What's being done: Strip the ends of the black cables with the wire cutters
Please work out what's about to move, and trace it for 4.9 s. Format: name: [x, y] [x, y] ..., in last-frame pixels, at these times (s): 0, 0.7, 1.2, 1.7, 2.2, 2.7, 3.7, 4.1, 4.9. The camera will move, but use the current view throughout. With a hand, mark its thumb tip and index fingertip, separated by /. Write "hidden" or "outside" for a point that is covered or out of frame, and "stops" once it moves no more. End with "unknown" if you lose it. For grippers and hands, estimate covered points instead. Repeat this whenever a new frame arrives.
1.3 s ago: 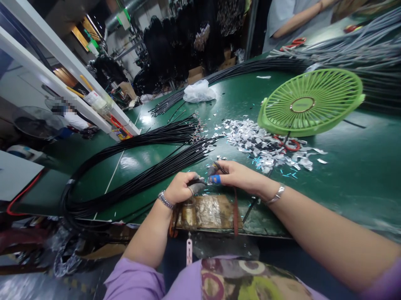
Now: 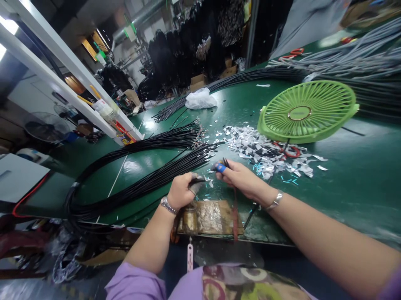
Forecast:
small wire cutters: [226, 164] [214, 186] [214, 186] [215, 188] [216, 188] [215, 182] [214, 171] [211, 176] [214, 178]
black cable: [194, 181] [194, 187] [194, 189] [195, 190] [195, 190] [196, 185] [190, 176] [192, 177] [198, 189]
left hand: [202, 184]/[202, 181] [198, 187]/[198, 188] [201, 189]/[200, 191] [206, 196]/[203, 195] [206, 198]/[206, 196] [207, 192]/[203, 188] [195, 178]/[195, 176] [193, 178]/[195, 176] [204, 192]/[205, 193]
right hand: [211, 166]/[212, 173] [211, 193]/[213, 200] [210, 195]/[220, 200] [215, 200]/[223, 203] [213, 199]/[226, 201] [209, 188]/[222, 192] [208, 170]/[215, 181] [202, 181]/[211, 186] [209, 191]/[212, 185]

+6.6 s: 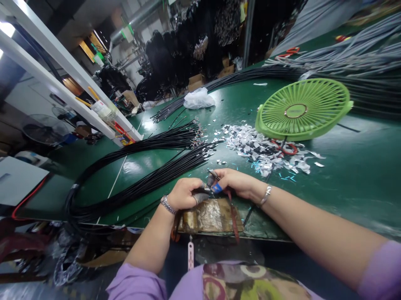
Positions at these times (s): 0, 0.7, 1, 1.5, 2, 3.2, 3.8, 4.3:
black cable: [199, 191] [198, 188] [195, 182] [186, 174] [189, 174] [194, 177] [189, 174] [189, 174]
left hand: [207, 195]/[204, 195] [208, 195]/[203, 194] [207, 186]/[203, 187] [193, 170]/[194, 173] [199, 170]/[196, 177] [205, 179]/[201, 179] [199, 171]/[194, 177] [199, 172]/[196, 177]
right hand: [214, 190]/[213, 184] [212, 189]/[210, 185] [208, 183]/[209, 178] [208, 180]/[212, 181] [215, 178]/[208, 177] [204, 178]/[207, 178] [208, 177]/[212, 182] [211, 177]/[213, 182]

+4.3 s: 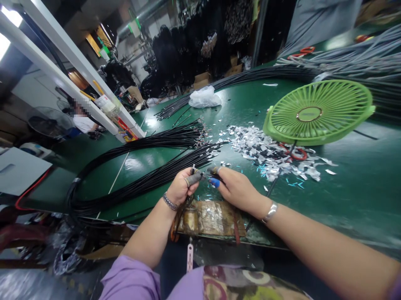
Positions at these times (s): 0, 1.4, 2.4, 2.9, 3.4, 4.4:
small wire cutters: [213, 175] [216, 175] [219, 182] [222, 173] [220, 175] [213, 178]
black cable: [192, 174] [195, 178] [197, 180] [197, 177] [198, 179] [192, 176]
left hand: [202, 173]/[198, 178] [208, 180]/[202, 182] [211, 184]/[202, 186] [209, 181]/[203, 186] [208, 181]/[202, 188] [200, 176]/[199, 180]
right hand: [214, 179]/[216, 183] [214, 175]/[218, 179] [210, 184]/[222, 189] [209, 175]/[216, 180] [207, 181]/[212, 182] [212, 181]/[216, 186]

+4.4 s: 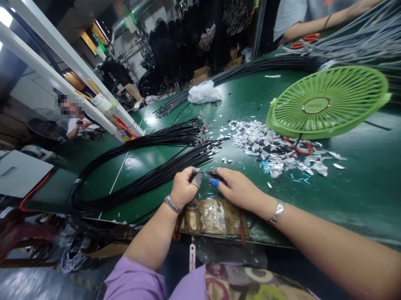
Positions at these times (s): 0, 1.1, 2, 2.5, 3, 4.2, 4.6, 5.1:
black cable: [193, 175] [193, 176] [193, 176] [193, 175] [200, 179] [198, 177] [192, 175] [199, 179]
left hand: [201, 175]/[200, 178] [203, 175]/[200, 180] [205, 175]/[200, 180] [197, 175]/[199, 173] [195, 182]/[199, 178] [200, 177]/[201, 176] [199, 174]/[199, 175] [212, 184]/[202, 190]

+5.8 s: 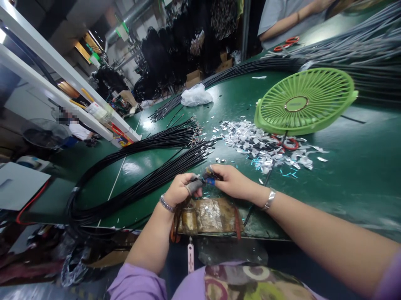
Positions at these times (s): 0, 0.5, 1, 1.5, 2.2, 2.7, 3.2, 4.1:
small wire cutters: [214, 175] [218, 168] [212, 179] [215, 171] [213, 176] [215, 175] [213, 181] [219, 169]
left hand: [205, 183]/[200, 190] [198, 182]/[200, 180] [203, 179]/[199, 186] [204, 183]/[199, 189] [199, 177]/[199, 181] [196, 179]/[198, 181] [199, 186]/[201, 183] [204, 178]/[198, 185]
right hand: [210, 180]/[208, 183] [204, 176]/[210, 178] [208, 181]/[214, 183] [217, 174]/[218, 177] [211, 179]/[212, 181] [212, 178]/[213, 178] [213, 181]/[214, 185] [204, 178]/[215, 184]

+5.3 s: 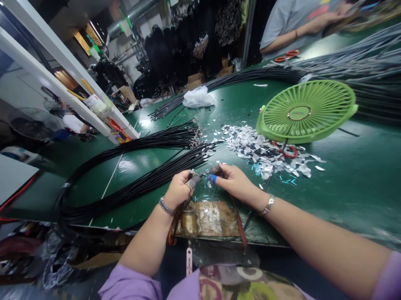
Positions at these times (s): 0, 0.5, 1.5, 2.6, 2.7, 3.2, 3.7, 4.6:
black cable: [190, 177] [193, 179] [195, 178] [198, 180] [196, 179] [188, 175] [193, 179] [192, 177]
left hand: [204, 177]/[198, 182] [206, 182]/[200, 186] [209, 181]/[199, 187] [211, 183]/[201, 189] [211, 181]/[201, 187] [202, 174]/[198, 183] [208, 179]/[200, 186] [207, 178]/[199, 185]

